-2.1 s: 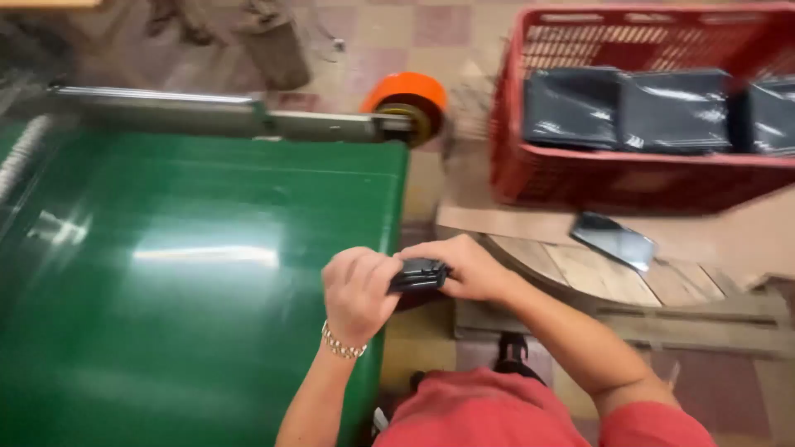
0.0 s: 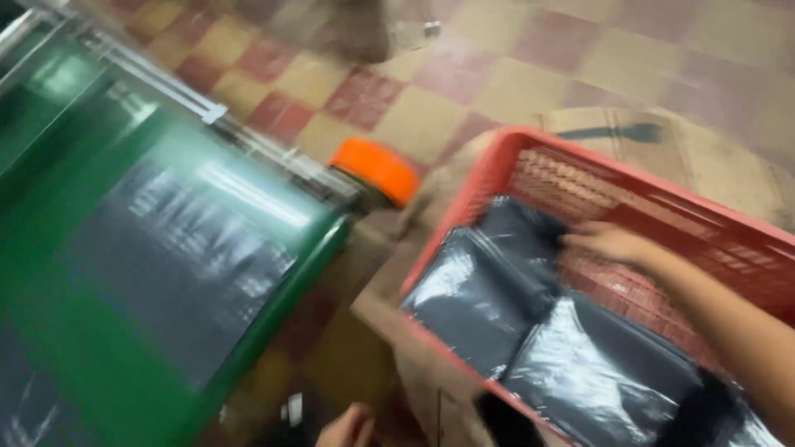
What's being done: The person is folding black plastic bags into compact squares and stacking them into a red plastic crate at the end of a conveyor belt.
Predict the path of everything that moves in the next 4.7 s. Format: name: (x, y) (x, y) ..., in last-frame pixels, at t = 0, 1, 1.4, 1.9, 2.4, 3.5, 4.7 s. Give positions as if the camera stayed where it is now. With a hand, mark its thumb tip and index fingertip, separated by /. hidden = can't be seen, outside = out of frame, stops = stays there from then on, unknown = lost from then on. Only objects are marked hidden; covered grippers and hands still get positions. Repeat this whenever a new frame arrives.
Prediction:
black plastic bag: (180, 267) (138, 286) (129, 294) (85, 324) (161, 284) (130, 312) (168, 318)
left hand: (371, 424)/(366, 418) (216, 410)/(193, 382) (215, 391)/(186, 380) (107, 431)/(110, 427) (90, 296)/(94, 296) (68, 341)/(109, 315) (169, 365)/(168, 365)
right hand: (568, 236)/(570, 242) (264, 272)/(290, 250) (236, 263)/(249, 259) (239, 285)/(231, 282) (194, 222)/(206, 221) (196, 277)/(179, 279) (189, 374)/(168, 365)

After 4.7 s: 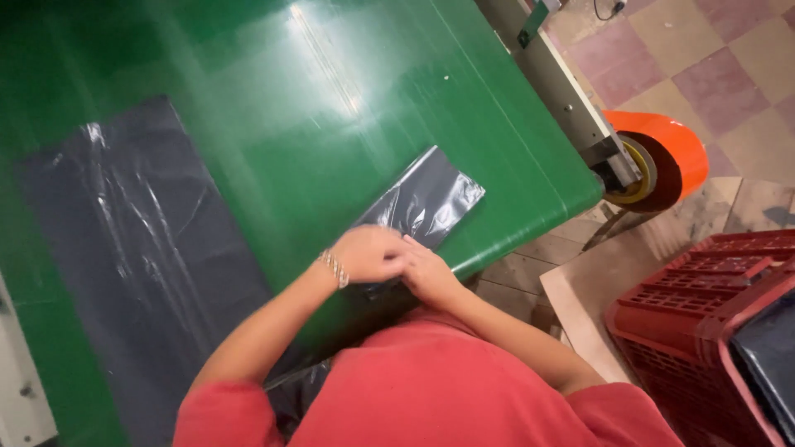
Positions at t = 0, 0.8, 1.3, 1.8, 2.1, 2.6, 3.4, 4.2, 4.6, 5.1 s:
black plastic bag: (420, 211) (437, 198) (432, 205) stops
black plastic bag: (143, 267) (143, 267) (171, 264) (168, 279) (170, 274) (194, 294) (229, 253) (214, 289) (220, 292) (234, 292)
left hand: (402, 258)/(390, 255) (395, 197)/(381, 194) (301, 375)/(252, 343) (269, 369)/(252, 351) (197, 412)/(194, 388) (126, 411)/(127, 402) (98, 247)/(75, 239) (57, 330)/(114, 293) (135, 350)/(91, 342) (217, 376)/(214, 373)
right hand: (402, 272)/(388, 254) (467, 218)/(467, 215) (293, 319)/(281, 302) (249, 338)/(226, 342) (234, 341)/(235, 338) (274, 323)/(262, 300) (216, 186)/(216, 153) (245, 282)/(227, 286) (269, 291)/(255, 294) (227, 362)/(202, 354)

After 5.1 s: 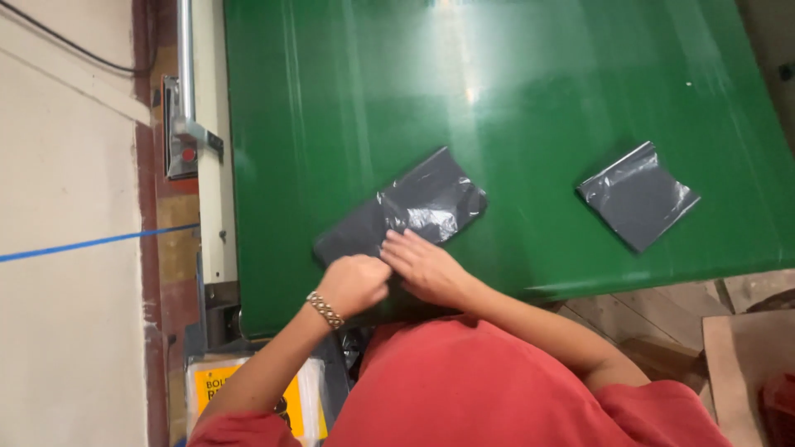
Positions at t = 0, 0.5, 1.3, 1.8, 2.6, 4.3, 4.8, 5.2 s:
black plastic bag: (637, 195) (637, 195) (636, 189) (621, 193) (644, 254) outside outside hidden
black plastic bag: (404, 214) (433, 208) (639, 194) (643, 192) (685, 260) outside outside outside
left hand: (383, 281)/(381, 276) (397, 188)/(390, 203) (609, 168)/(594, 159) (627, 166)/(610, 155) (673, 254)/(677, 241) unknown
right hand: (403, 270)/(386, 254) (454, 225)/(449, 224) (650, 215)/(704, 191) (659, 210)/(709, 191) (675, 271)/(709, 225) outside outside outside

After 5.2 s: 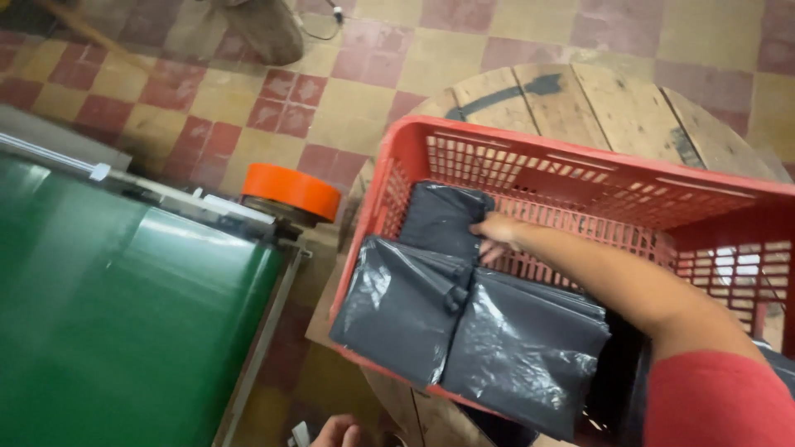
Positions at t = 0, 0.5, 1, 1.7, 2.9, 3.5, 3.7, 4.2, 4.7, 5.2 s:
right hand: (466, 231)/(477, 227) (485, 227)/(486, 220) outside outside outside outside outside outside outside outside

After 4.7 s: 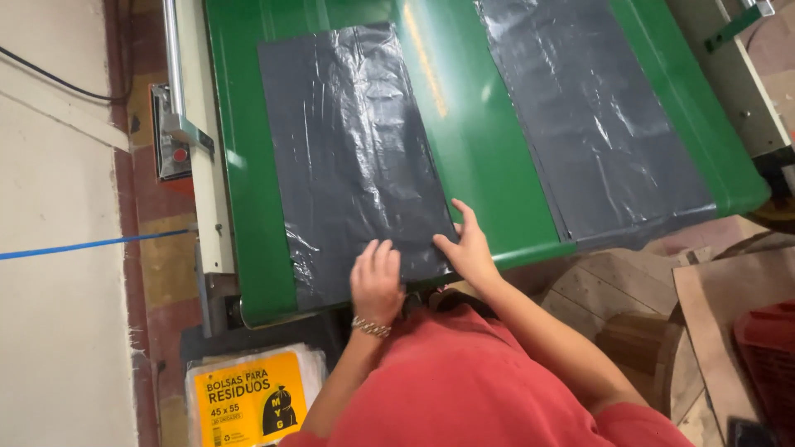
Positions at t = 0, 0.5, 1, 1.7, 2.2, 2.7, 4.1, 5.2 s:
black plastic bag: (356, 164) (394, 170) (376, 136) (373, 113) (377, 129) (376, 138) (384, 178) (390, 203)
black plastic bag: (591, 118) (591, 118) (591, 118) (591, 118) (591, 118) (591, 118) (591, 118) (567, 118)
left hand: (400, 262)/(396, 252) (342, 304)/(351, 284) (311, 110)/(305, 106) (314, 203)/(303, 200) (385, 152)/(362, 138) (312, 136)/(341, 136) (342, 224)/(335, 226) (617, 243)/(637, 195)
right hand: (434, 240)/(451, 201) (503, 251)/(492, 250) (429, 86)/(432, 107) (449, 177)/(458, 143) (422, 101)/(425, 54) (410, 97)/(407, 77) (372, 233)/(359, 193) (636, 252)/(614, 250)

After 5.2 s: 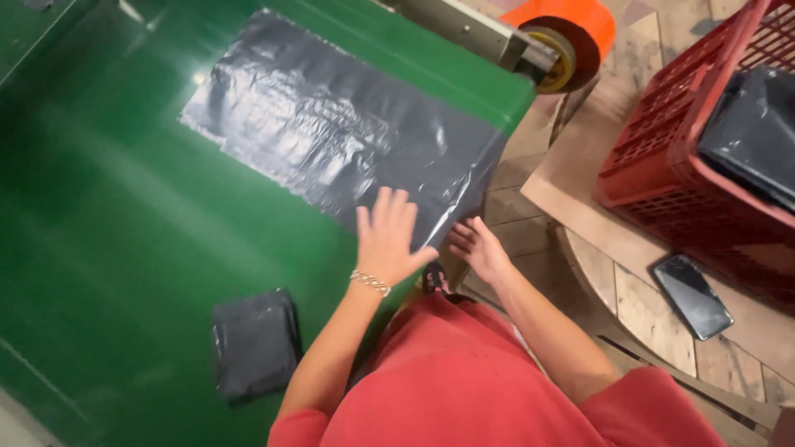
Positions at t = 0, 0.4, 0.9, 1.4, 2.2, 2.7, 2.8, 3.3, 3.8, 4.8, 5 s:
black plastic bag: (348, 134) (342, 145) (343, 153) (321, 142) (290, 128) (286, 111) (286, 111) (331, 134) (321, 134) (333, 137) (337, 135)
left hand: (434, 253)/(413, 205) (407, 274)/(406, 231) (415, 273)/(403, 229) (335, 204)/(335, 202) (209, 117)/(189, 121) (281, 87)/(270, 82) (269, 86)/(264, 83) (200, 153)/(238, 123) (266, 155)/(252, 132) (312, 160)/(296, 159) (323, 154)/(299, 157)
right hand: (474, 216)/(464, 219) (478, 171)/(484, 172) (453, 139)/(465, 134) (375, 59)/(365, 64) (279, 52)/(282, 9) (262, 31)/(273, 15) (257, 26)/(256, 20) (324, 36)/(329, 34) (324, 30)/(302, 23) (363, 45)/(357, 54) (370, 45)/(363, 55)

